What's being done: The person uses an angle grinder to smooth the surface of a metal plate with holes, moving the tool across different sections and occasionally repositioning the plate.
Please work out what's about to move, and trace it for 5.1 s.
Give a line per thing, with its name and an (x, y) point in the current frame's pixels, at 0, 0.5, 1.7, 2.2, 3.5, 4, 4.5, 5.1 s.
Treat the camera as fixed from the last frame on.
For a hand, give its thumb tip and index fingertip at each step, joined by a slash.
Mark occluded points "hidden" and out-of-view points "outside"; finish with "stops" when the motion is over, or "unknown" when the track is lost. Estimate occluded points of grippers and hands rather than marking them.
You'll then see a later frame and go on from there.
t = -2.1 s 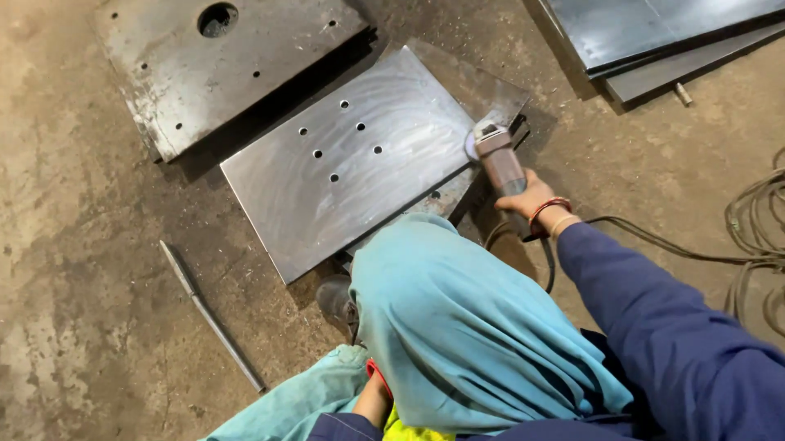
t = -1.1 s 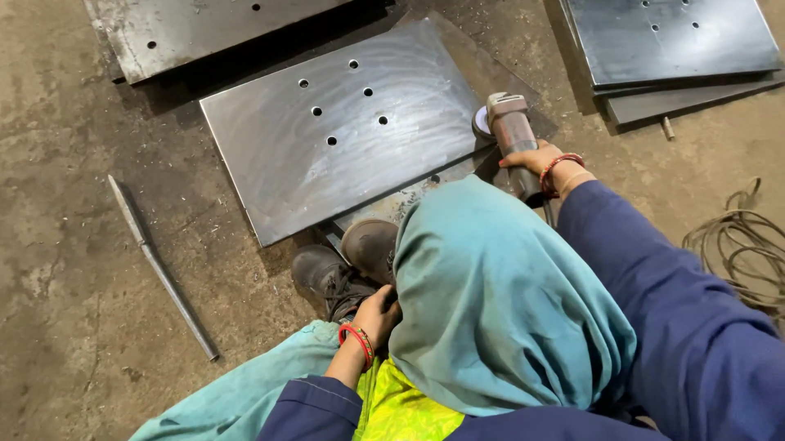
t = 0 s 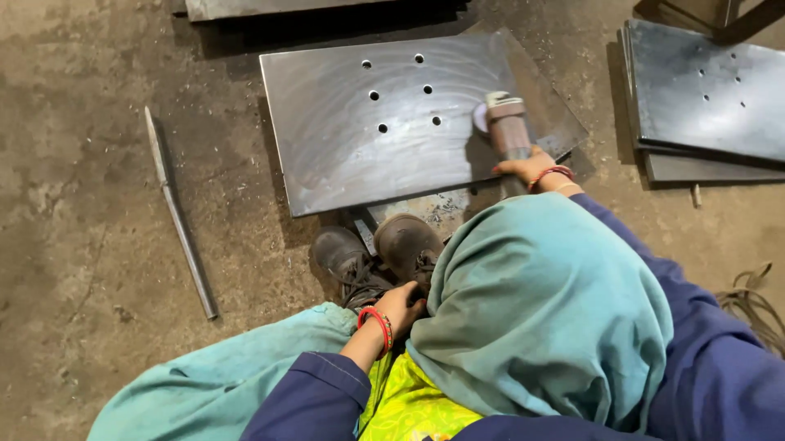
corded angle grinder: (510, 137) (520, 148) (512, 169) hidden hidden hidden (522, 137) (429, 157)
left hand: (424, 301)/(419, 289) (432, 299)/(428, 288) (434, 298)/(431, 289) (409, 274)/(411, 265) (500, 206)/(489, 196) (479, 219)/(450, 201) (473, 226)/(451, 205) (461, 223)/(432, 200)
right hand: (498, 170)/(526, 153) (513, 189)/(531, 169) (473, 204)/(494, 169) unknown

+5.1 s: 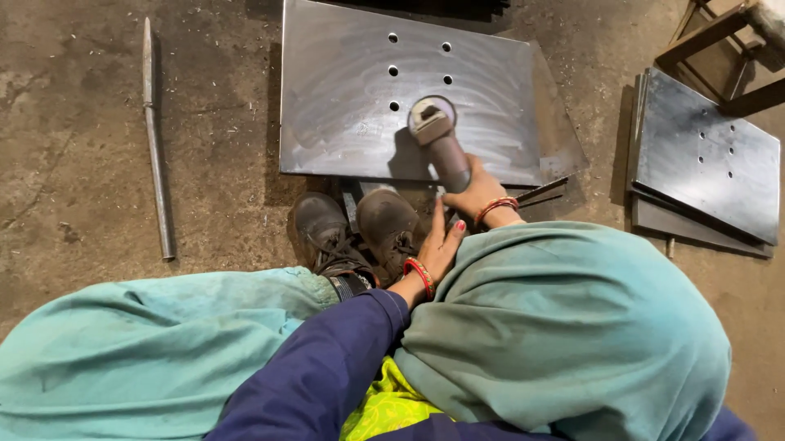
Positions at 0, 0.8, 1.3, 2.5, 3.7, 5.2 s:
corded angle grinder: (445, 153) (531, 177) (485, 182) (479, 166) (400, 144) (325, 47)
left hand: (461, 224)/(437, 196) (465, 226)/(449, 199) (483, 223)/(474, 206) (496, 205)/(462, 187) (443, 172)/(393, 168) (363, 69)/(318, 71)
right hand: (446, 198)/(467, 154) (510, 215)/(539, 197) (481, 224)/(510, 191) (480, 210)/(500, 181) (408, 188)/(425, 155) (342, 112)/(349, 68)

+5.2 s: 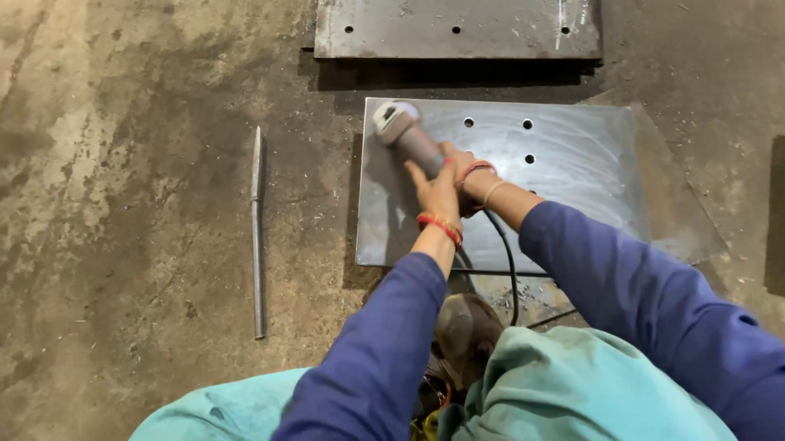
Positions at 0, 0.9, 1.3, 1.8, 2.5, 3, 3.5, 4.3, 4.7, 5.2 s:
corded angle grinder: (415, 142) (386, 160) (496, 116) (605, 132) (420, 110) (578, 136) (457, 155) (507, 171) stops
left hand: (449, 161)/(409, 161) (421, 170)/(378, 177) (527, 138)/(479, 126) (630, 161)/(578, 134) (446, 120)/(404, 119) (591, 164)/(553, 138) (478, 173)/(441, 166) (526, 195)/(489, 181) stops
right hand: (430, 199)/(438, 154) (412, 206)/(409, 177) (510, 168)/(522, 159) (605, 184)/(618, 182) (437, 140)/(445, 137) (585, 175)/(593, 177) (477, 185)/(491, 172) (529, 200)/(542, 186) (527, 196)/(539, 188) (532, 197)/(546, 191)

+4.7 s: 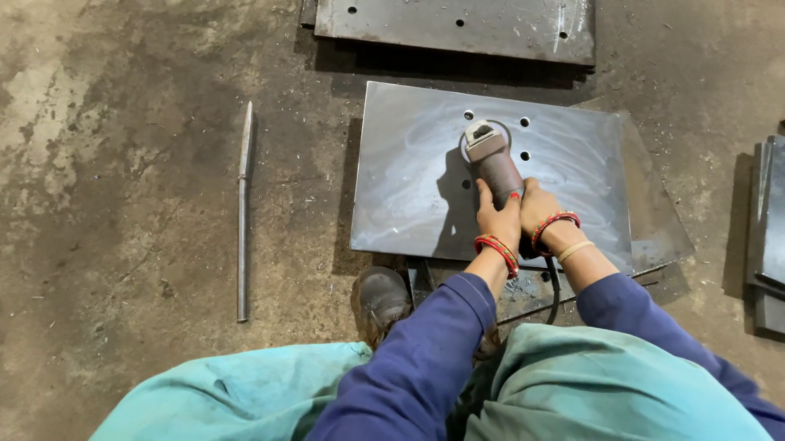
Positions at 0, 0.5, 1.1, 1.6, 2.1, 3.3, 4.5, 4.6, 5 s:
corded angle grinder: (497, 169) (502, 171) (512, 187) (506, 213) (511, 223) (582, 206) (559, 186) stops
left hand: (516, 194)/(479, 178) (520, 194)/(482, 179) (531, 213)/(491, 194) (528, 243)/(485, 222) (534, 252)/(491, 231) (595, 235)/(557, 206) (575, 212)/(538, 191) stops
right hand: (516, 198)/(527, 190) (520, 199)/(532, 194) (531, 216)/(543, 211) (524, 244)/(537, 232) (532, 253)/(545, 245) (601, 237)/(610, 232) (578, 218)/(589, 212) stops

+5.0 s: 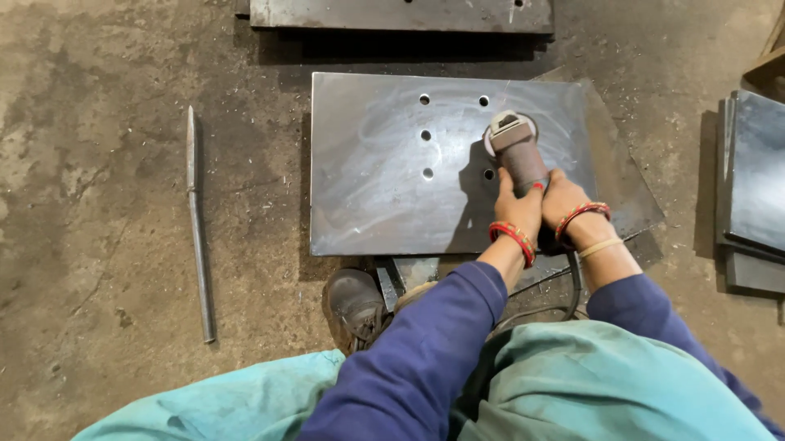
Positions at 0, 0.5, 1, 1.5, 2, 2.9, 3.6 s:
corded angle grinder: (521, 158) (523, 130) (530, 125) (511, 129) (606, 113) (428, 92) (551, 101)
left hand: (540, 182)/(501, 164) (540, 156)/(503, 140) (546, 148)/(510, 133) (532, 155)/(491, 142) (520, 216)/(507, 208) (456, 230)/(453, 225) (481, 267)/(484, 254)
right hand: (544, 186)/(552, 178) (542, 159)/(555, 153) (548, 153)/(561, 148) (534, 157)/(544, 144) (582, 143)/(611, 143) (424, 135)/(444, 112) (533, 138)/(566, 129)

